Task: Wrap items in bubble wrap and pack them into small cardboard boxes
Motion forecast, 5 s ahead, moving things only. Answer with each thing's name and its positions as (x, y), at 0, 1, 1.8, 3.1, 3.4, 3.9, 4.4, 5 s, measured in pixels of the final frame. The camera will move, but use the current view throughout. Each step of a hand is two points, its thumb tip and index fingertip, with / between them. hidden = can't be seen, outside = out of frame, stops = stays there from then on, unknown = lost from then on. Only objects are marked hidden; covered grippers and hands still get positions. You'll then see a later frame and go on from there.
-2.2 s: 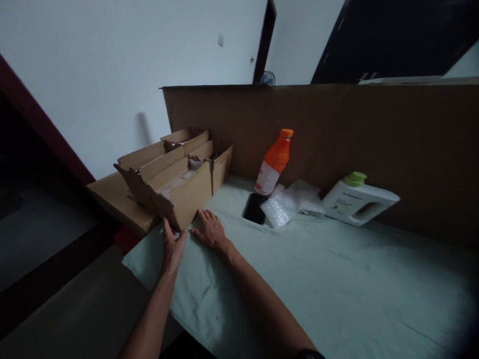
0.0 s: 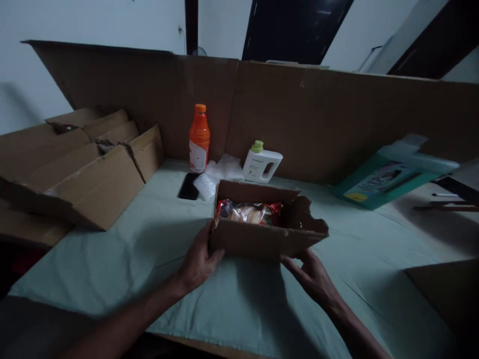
cardboard box with clear and red snack packet: (262, 224) (257, 191) (253, 192) stops
bubble wrap sheet: (207, 184) (203, 187) (215, 306) (226, 265) (225, 268) (223, 272) (222, 268) (220, 265)
left hand: (220, 245)/(215, 219) (188, 204)/(188, 203) outside (197, 271)/(205, 253) (186, 298)/(204, 296) (207, 297)/(213, 297) (210, 299)/(217, 282) (209, 291)/(217, 274)
right hand: (282, 250)/(284, 243) (263, 222)/(269, 216) (204, 291)/(196, 273) (212, 323)/(206, 299) (226, 318)/(215, 304) (237, 318)/(233, 292) (231, 311)/(221, 299) (228, 295)/(222, 283)

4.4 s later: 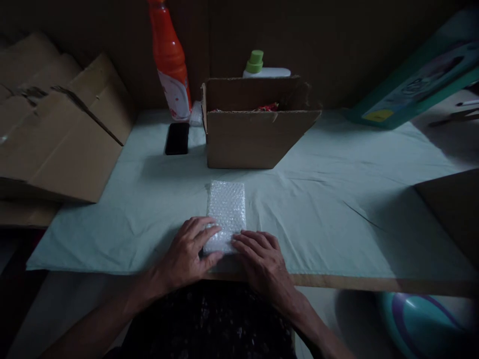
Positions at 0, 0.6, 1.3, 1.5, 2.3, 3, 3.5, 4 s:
cardboard box with clear and red snack packet: (253, 125) (253, 125) (253, 125) (253, 125) (260, 126) (257, 122) (260, 128) (263, 157)
bubble wrap sheet: (226, 217) (224, 215) (226, 234) (229, 235) (303, 212) (294, 154) (289, 119) (287, 153)
left hand: (217, 245)/(222, 230) (216, 239)/(221, 224) (211, 232)/(218, 214) (213, 240)/(218, 230) (220, 142)/(228, 141) (221, 150)/(229, 147) (222, 150)/(209, 125) (226, 199)/(207, 164)
right hand: (240, 251)/(228, 244) (235, 239)/(228, 231) (229, 234)/(233, 226) (236, 243)/(238, 211) (320, 203)/(313, 198) (277, 130)/(268, 141) (295, 139)/(296, 129) (298, 172)/(298, 172)

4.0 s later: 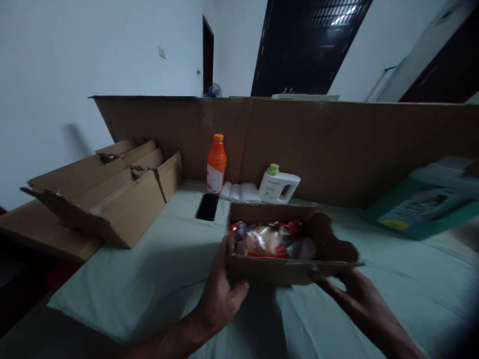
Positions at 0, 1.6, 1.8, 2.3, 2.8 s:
cardboard box with clear and red snack packet: (281, 247) (172, 231) (173, 230) (171, 208) (170, 198)
bubble wrap sheet: (301, 249) (171, 250) (173, 250) hidden hidden
right hand: (313, 272)/(314, 270) (218, 280)/(212, 266) (203, 264)/(198, 245) (185, 254)/(186, 233) (186, 243)/(182, 231)

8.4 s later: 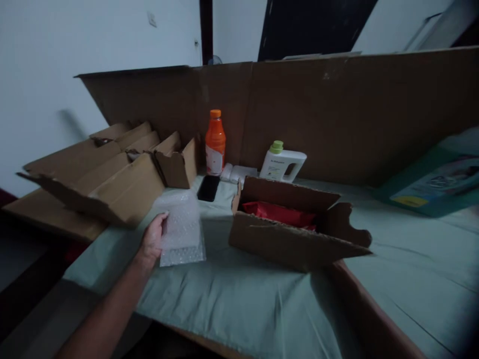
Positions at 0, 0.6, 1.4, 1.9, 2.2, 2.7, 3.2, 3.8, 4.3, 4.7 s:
cardboard box with red snack bag: hidden (281, 227) (281, 227) (281, 227) (281, 227) (281, 227) (279, 218) (280, 200) stops
bubble wrap sheet: hidden hidden (217, 317) (219, 326) (216, 349) (203, 350) (204, 342) (209, 354) (240, 301) (245, 281)

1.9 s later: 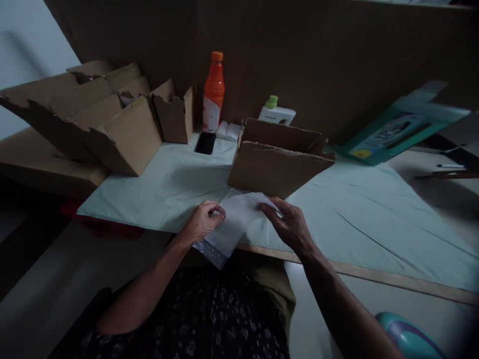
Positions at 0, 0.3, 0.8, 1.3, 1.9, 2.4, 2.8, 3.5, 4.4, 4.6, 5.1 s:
cardboard box with red snack bag: (277, 160) (277, 160) (277, 160) (276, 154) (277, 143) stops
bubble wrap sheet: (232, 224) (238, 222) (219, 241) (220, 237) (224, 243) (245, 212) (248, 200) (249, 195) (252, 190) (250, 195) (243, 200)
left hand: (224, 215)/(225, 212) (214, 222)/(209, 228) (198, 243)/(188, 252) (205, 239)/(201, 251) (213, 241)/(207, 255) (225, 229)/(221, 220) (222, 226)/(215, 211) (228, 228)/(242, 219) (243, 197)/(248, 187) (238, 206)/(248, 199) (231, 198)/(232, 190)
right hand: (261, 204)/(257, 206) (267, 208)/(263, 208) (250, 213)/(250, 203) (255, 184)/(252, 175) (245, 205)/(242, 191) (264, 203)/(259, 185) (250, 226)/(242, 216) (251, 228)/(247, 216) (255, 211)/(248, 203) (254, 212)/(249, 207) (254, 210)/(247, 204)

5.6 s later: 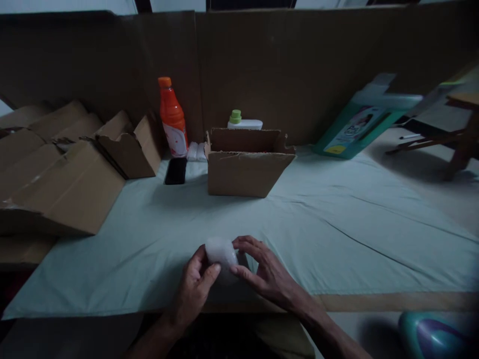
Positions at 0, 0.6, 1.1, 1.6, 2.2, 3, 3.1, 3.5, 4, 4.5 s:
cardboard box with red snack bag: (245, 164) (245, 164) (249, 167) (238, 218) (241, 217) (242, 212) (242, 212) (278, 196) (114, 197) (105, 187)
bubble wrap sheet: (222, 255) (256, 274) (292, 254) (350, 194) (198, 218) (197, 222) (197, 222) (232, 197) (158, 201) (105, 204)
left hand: (220, 263)/(222, 244) (238, 204)/(242, 174) (231, 169)/(235, 171) (202, 247)/(225, 247) (180, 249)/(197, 243) (175, 252)/(161, 220) (186, 258)/(172, 227) (240, 243)/(218, 204) (130, 243)/(99, 238) (133, 232)/(106, 227)
right hand: (232, 268)/(229, 247) (262, 266)/(262, 265) (311, 245)/(300, 235) (372, 193)/(363, 171) (206, 209)/(213, 209) unknown

